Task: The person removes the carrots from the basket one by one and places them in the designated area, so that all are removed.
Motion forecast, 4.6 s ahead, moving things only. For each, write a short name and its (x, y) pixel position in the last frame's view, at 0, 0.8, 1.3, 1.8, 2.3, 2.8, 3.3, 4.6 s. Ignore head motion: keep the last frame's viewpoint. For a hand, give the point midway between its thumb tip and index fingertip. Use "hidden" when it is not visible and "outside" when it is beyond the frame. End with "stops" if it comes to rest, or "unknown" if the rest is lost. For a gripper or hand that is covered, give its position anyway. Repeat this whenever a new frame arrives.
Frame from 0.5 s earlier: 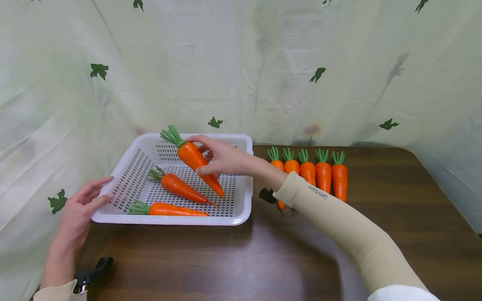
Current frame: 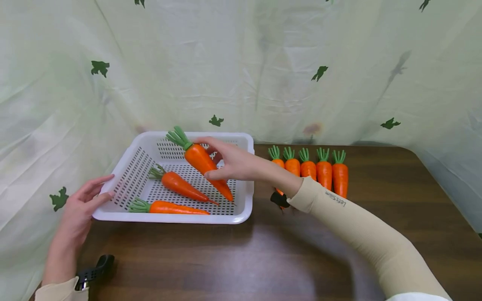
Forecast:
orange carrot with green top: (205, 166) (227, 156) (247, 160) (273, 166) (300, 170) (331, 179) (357, 184) (387, 186)
right hand: (192, 160) (214, 149) (233, 152) (256, 157) (277, 161) (298, 166) (317, 169) (358, 172)

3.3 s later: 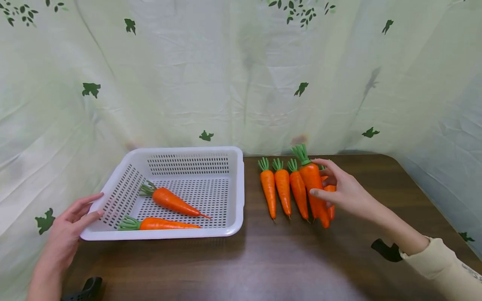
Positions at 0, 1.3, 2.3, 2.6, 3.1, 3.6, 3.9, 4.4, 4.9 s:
orange carrot with green top: (314, 186) (356, 188) (350, 190) (347, 191) (343, 189) stops
right hand: (302, 177) (342, 179) (335, 182) (334, 181) (339, 174) (319, 174) (304, 179) (281, 190) (259, 199)

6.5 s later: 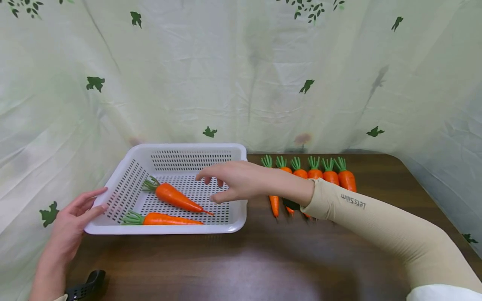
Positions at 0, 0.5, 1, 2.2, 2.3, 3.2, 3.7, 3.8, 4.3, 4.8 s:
orange carrot with long thin root: (175, 197) (175, 197) (175, 197) (175, 197) (175, 197) (175, 197) (166, 191) (164, 189) (165, 178) (173, 162)
right hand: (197, 190) (181, 180) (167, 179) (157, 185) (157, 187) (158, 195) (148, 189) (146, 186) (147, 172) (157, 153)

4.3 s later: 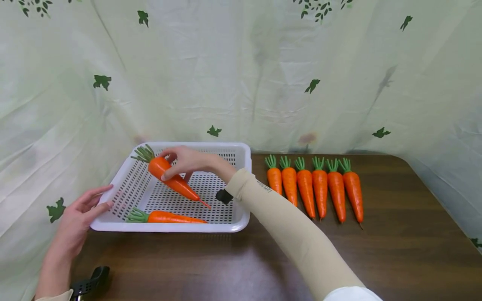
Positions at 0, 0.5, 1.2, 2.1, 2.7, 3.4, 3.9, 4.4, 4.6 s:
orange carrot with long thin root: (170, 176) (178, 161) (192, 157) (222, 164) (248, 170) (276, 176) (303, 180) (329, 181) (341, 182)
right hand: (153, 171) (163, 151) (177, 146) (206, 153) (231, 158) (262, 161) (289, 166) (315, 166) (325, 166)

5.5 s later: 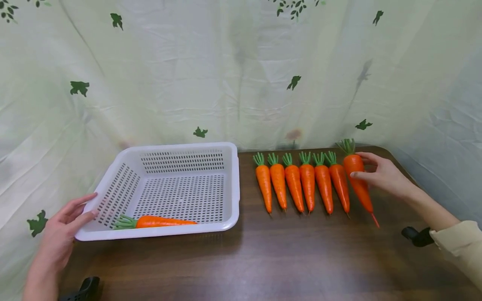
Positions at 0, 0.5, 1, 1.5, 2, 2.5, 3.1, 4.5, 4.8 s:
orange carrot with long thin root: (359, 180) (363, 183) (358, 185) (356, 185) (345, 180) stops
right hand: (346, 164) (351, 169) (347, 172) (347, 168) (346, 164) (315, 175) (277, 189) (185, 201) (171, 199)

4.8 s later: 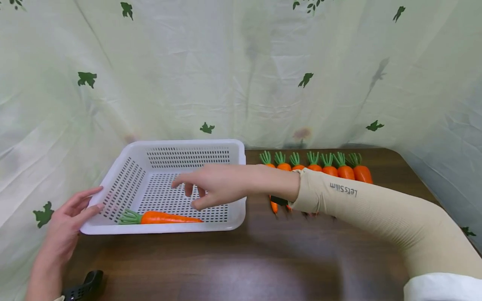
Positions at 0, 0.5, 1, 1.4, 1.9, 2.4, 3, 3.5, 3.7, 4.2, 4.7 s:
orange carrot with green top: (160, 217) (160, 217) (160, 217) (160, 217) (160, 217) (160, 217) (159, 220) (160, 204) (158, 194) (160, 178) (164, 161)
right hand: (177, 196) (165, 189) (143, 190) (140, 195) (144, 208) (145, 218) (145, 221) (145, 202) (144, 193) (146, 175) (152, 155)

